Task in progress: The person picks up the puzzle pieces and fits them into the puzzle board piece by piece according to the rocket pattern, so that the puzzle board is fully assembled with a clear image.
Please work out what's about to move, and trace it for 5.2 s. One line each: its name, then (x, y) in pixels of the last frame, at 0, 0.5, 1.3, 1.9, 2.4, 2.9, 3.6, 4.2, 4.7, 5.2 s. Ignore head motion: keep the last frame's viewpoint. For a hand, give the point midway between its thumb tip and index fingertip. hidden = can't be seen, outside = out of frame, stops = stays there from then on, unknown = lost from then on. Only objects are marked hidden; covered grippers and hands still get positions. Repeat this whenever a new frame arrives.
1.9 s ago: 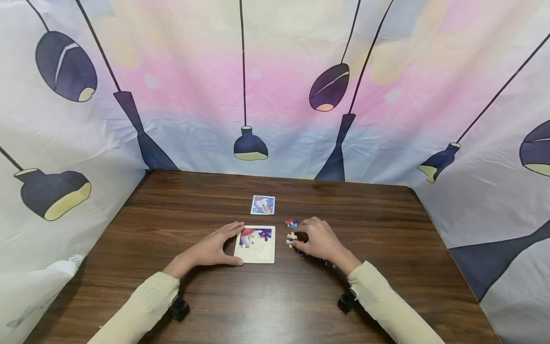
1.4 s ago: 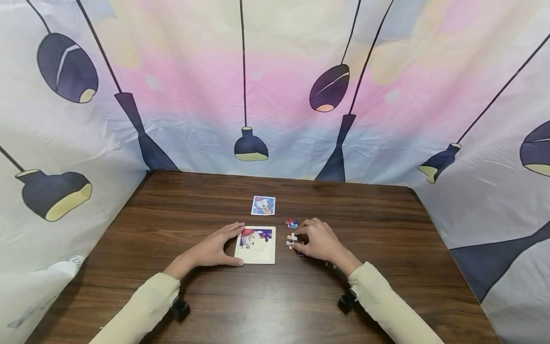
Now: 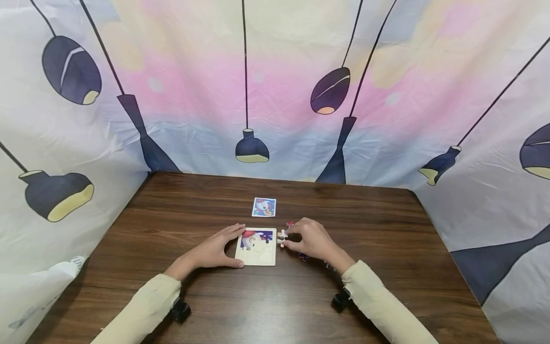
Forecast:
white puzzle piece: (283, 238) (269, 241) (258, 244) stops
right hand: (277, 240) (263, 243) (250, 245) (250, 244) (248, 244) (249, 245) (250, 243) (282, 233) (304, 236) (314, 247)

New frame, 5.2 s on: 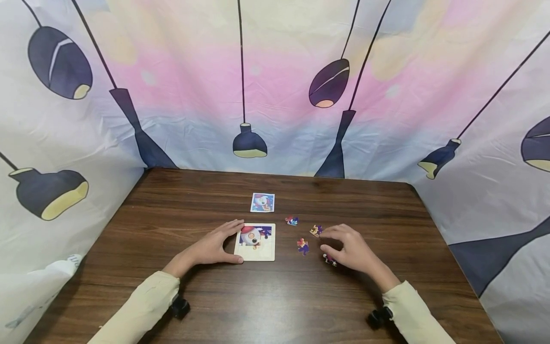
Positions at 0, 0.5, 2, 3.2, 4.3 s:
red and purple puzzle piece with white tab: (329, 260) (329, 258) (328, 255) (292, 240) (269, 238)
right hand: (314, 242) (324, 257) (325, 257) (289, 242) (264, 242)

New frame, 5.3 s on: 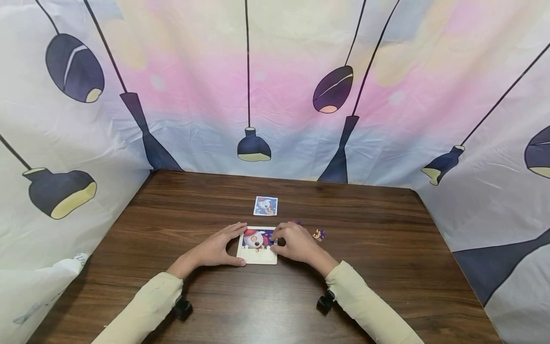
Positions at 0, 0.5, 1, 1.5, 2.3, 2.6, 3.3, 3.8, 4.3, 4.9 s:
blue and red puzzle piece: (294, 224) (294, 224) (294, 224) (294, 226) (293, 225) (293, 225) (292, 225) (292, 225) (291, 221) (278, 227)
right hand: (263, 245) (264, 244) (285, 234) (291, 225) (287, 224) (286, 226) (287, 226) (287, 227) (286, 223) (272, 229)

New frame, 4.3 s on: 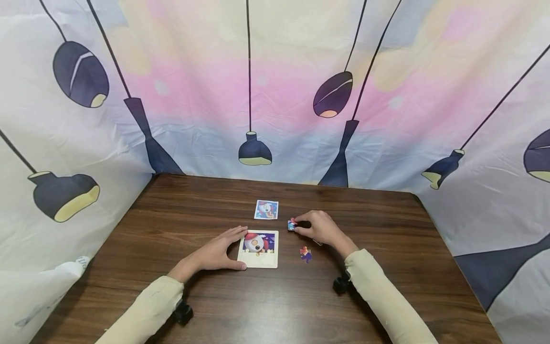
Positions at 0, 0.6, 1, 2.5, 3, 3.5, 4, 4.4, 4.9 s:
blue and red puzzle piece: (292, 225) (278, 230) (269, 238) (247, 254) stops
right hand: (287, 226) (273, 232) (264, 238) (242, 255) (240, 255) (239, 256) (239, 256) (245, 248) (279, 236)

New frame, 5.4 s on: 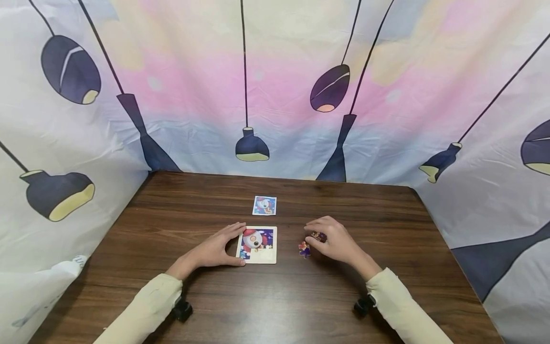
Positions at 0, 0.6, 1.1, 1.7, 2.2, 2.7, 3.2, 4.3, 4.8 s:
orange and purple puzzle piece: (304, 249) (304, 250) (302, 249) (300, 246) (299, 246) (293, 240) (278, 238) (256, 252) (255, 253)
right hand: (298, 235) (298, 247) (295, 247) (294, 246) (295, 247) (290, 241) (274, 241) (253, 254) (252, 253)

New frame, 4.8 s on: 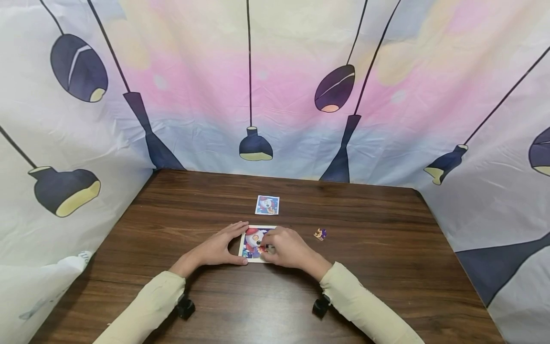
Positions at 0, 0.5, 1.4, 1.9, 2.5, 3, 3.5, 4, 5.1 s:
yellow and purple puzzle piece: (321, 234) (321, 234) hidden hidden (320, 233) (321, 234) (321, 234) (316, 232) (285, 242)
right hand: (254, 252) (254, 254) (277, 233) (310, 229) (316, 237) (316, 235) (316, 236) (311, 234) (279, 243)

